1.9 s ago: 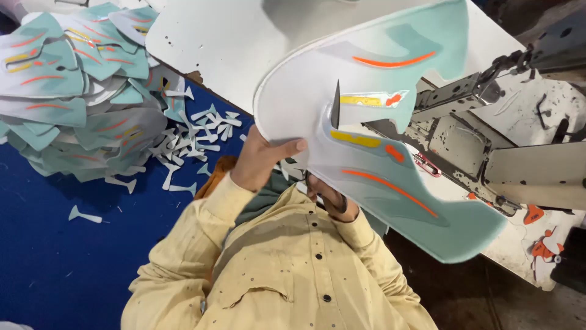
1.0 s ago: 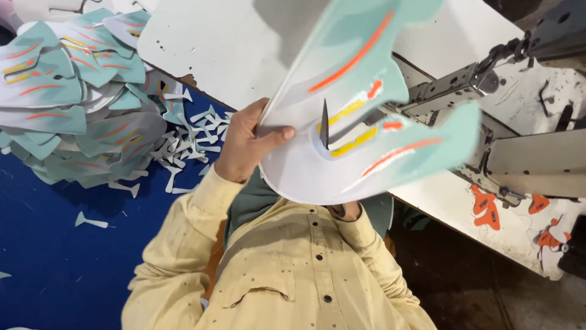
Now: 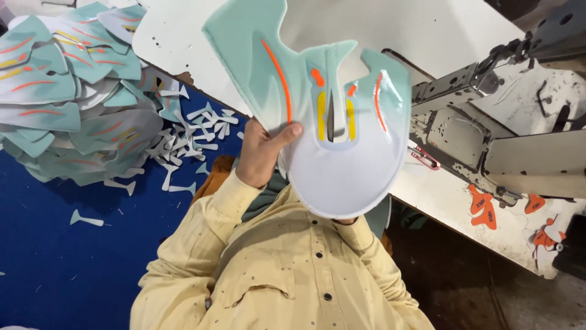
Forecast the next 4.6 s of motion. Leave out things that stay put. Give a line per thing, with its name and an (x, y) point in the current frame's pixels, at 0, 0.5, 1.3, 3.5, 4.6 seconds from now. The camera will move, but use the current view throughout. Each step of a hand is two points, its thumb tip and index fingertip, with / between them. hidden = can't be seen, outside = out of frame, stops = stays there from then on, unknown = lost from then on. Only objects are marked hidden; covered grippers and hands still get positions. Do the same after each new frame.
black metal scissors: (331, 124) (329, 128) (330, 134) (328, 148) (326, 143)
mint and white shoe upper: (334, 124) (333, 133) (321, 159) (11, 63) (11, 63)
left hand: (299, 128)/(301, 115) (298, 137)/(301, 121) (289, 149)/(294, 132) unknown
right hand: (351, 187)/(345, 173) (358, 190)/(352, 176) (365, 188)/(360, 175) (317, 177)/(317, 187) (317, 189)/(310, 174)

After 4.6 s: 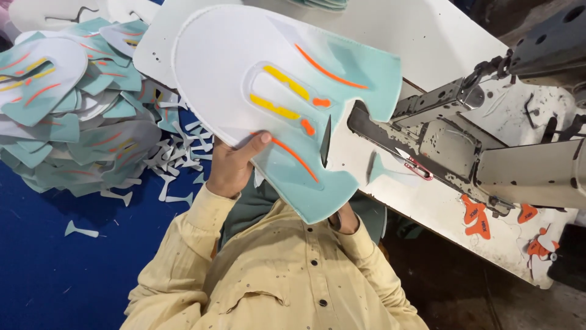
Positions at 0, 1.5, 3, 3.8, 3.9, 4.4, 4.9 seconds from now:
black metal scissors: (326, 151) (328, 167) (322, 168) (320, 116) (321, 115) (327, 119) (324, 123)
mint and white shoe upper: (282, 96) (316, 111) (317, 142) (321, 129) (324, 130) (338, 128) (340, 128)
left hand: (264, 138)/(264, 126) (280, 129)/(278, 121) (288, 128)/(283, 110) (282, 126)/(278, 99) (278, 123)/(276, 97) (284, 136)/(283, 104) (287, 138)/(284, 108)
right hand: (318, 197)/(310, 183) (321, 198)/(327, 202) (311, 196)/(309, 195) (311, 184)/(314, 162) (311, 185)/(315, 163) (317, 187)/(319, 168) (330, 198)/(330, 181)

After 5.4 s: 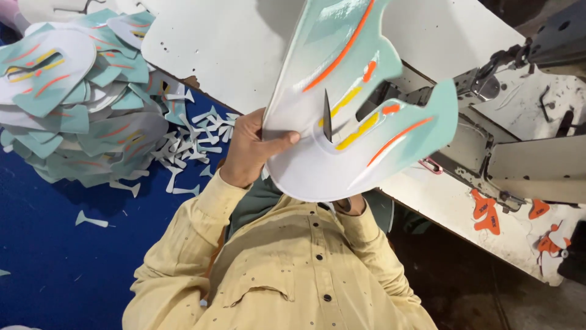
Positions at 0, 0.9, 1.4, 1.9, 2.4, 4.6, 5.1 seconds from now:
black metal scissors: (327, 124) (333, 122) (332, 130) (335, 131) (334, 146) (345, 155) (343, 156)
mint and white shoe upper: (343, 124) (335, 119) (335, 134) (337, 142) (332, 168) (56, 57) (56, 57)
left hand: (297, 140)/(296, 118) (307, 140)/(307, 132) (304, 137)/(305, 124) (304, 142)/(309, 132) (302, 156)/(307, 146) unknown
right hand: (334, 200)/(334, 184) (334, 200)/(333, 186) (335, 199)/(333, 187) (335, 199)/(333, 188) (334, 199)/(331, 189) (333, 179)/(328, 184) (330, 176)/(327, 186)

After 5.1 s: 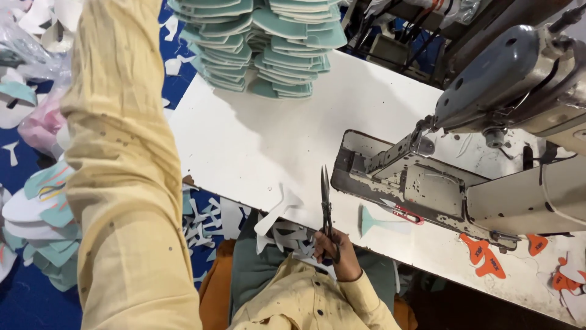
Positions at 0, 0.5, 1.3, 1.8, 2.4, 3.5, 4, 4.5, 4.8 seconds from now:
black metal scissors: (327, 213) (333, 211) (313, 221) (312, 206) (315, 200) (317, 218) (315, 220) (311, 217) (304, 226)
mint and white shoe upper: hidden (235, 49) (233, 155) (261, 163) (270, 162) (287, 169) (294, 178) (292, 180) (295, 196)
mint and white shoe upper: hidden hidden (278, 176) hidden hidden (225, 154) stops
right hand: (319, 233)/(319, 243) (324, 234)/(323, 242) (306, 253)/(307, 252) (316, 261)/(310, 242) (310, 252)/(303, 240) (315, 250)/(321, 253) (311, 250)/(320, 254) (308, 246)/(315, 252) (303, 252)/(301, 253)

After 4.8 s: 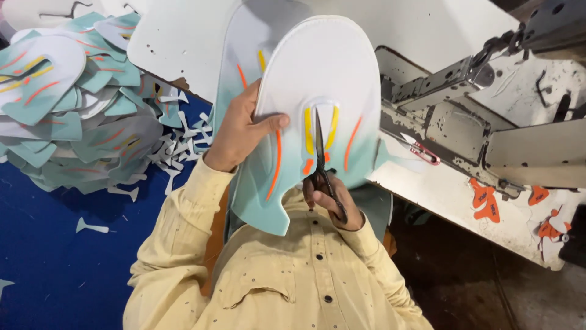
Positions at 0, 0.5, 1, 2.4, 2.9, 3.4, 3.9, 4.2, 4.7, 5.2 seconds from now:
black metal scissors: (320, 165) (322, 163) (323, 154) (327, 112) (335, 118) (328, 123) (326, 114) (323, 103) (316, 120) (334, 132)
mint and white shoe upper: (320, 130) (317, 129) (315, 136) (327, 128) (341, 128) (339, 131) (330, 109) (320, 97) (317, 118) (329, 139)
left hand: (289, 116)/(284, 75) (288, 121)/(283, 85) (291, 113)/(287, 85) (284, 128)/(281, 103) (288, 130)/(283, 98) (285, 126)/(284, 98) (293, 126)/(290, 97) (292, 126)/(288, 99) (284, 130)/(280, 110) (295, 132)/(293, 114)
right hand: (316, 195)/(310, 193) (309, 189)/(311, 192) (315, 191)/(310, 183) (313, 173)/(309, 163) (312, 181)/(308, 176) (316, 181)/(314, 170) (318, 172)/(314, 153) (315, 165)/(309, 143) (346, 132)/(333, 106) (345, 165)/(331, 150)

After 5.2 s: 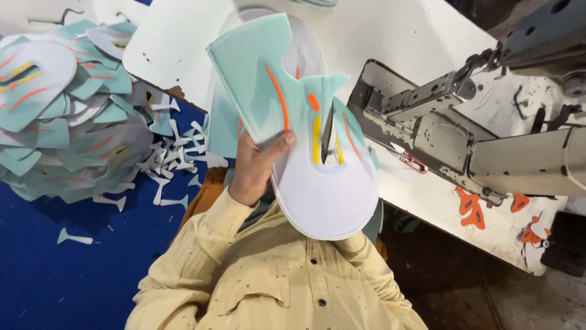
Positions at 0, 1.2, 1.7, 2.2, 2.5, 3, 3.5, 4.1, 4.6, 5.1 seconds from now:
black metal scissors: (327, 139) (322, 143) (318, 145) (298, 157) (287, 157) (310, 157) (329, 149) (337, 155) (316, 141) (317, 138)
mint and white shoe upper: (325, 145) (310, 170) (296, 169) (279, 180) (47, 80) (39, 77) stops
mint and white shoe upper: (298, 55) (298, 55) (298, 55) (298, 55) (298, 55) (256, 89) (261, 113) hidden (280, 90) (279, 92)
T-shaped mint and white fabric scrap: hidden hidden hidden hidden (225, 44) (225, 44) (250, 49) hidden hidden hidden
left hand: (292, 138)/(289, 121) (283, 144)/(284, 122) (277, 145)/(286, 122) (257, 159)/(260, 134) (42, 117)/(23, 105) (236, 119)/(205, 94) (224, 123)/(217, 103) (211, 125)/(205, 116) (258, 144)/(257, 128) (258, 141)/(257, 125)
right hand: (338, 171)/(324, 157) (330, 170)/(312, 157) (315, 166)/(306, 155) (293, 173)/(290, 165) (285, 185)/(290, 189) (305, 187)/(312, 197) (315, 173)/(316, 184) (321, 181)/(321, 181) (309, 200)/(305, 183) (310, 200)/(305, 180)

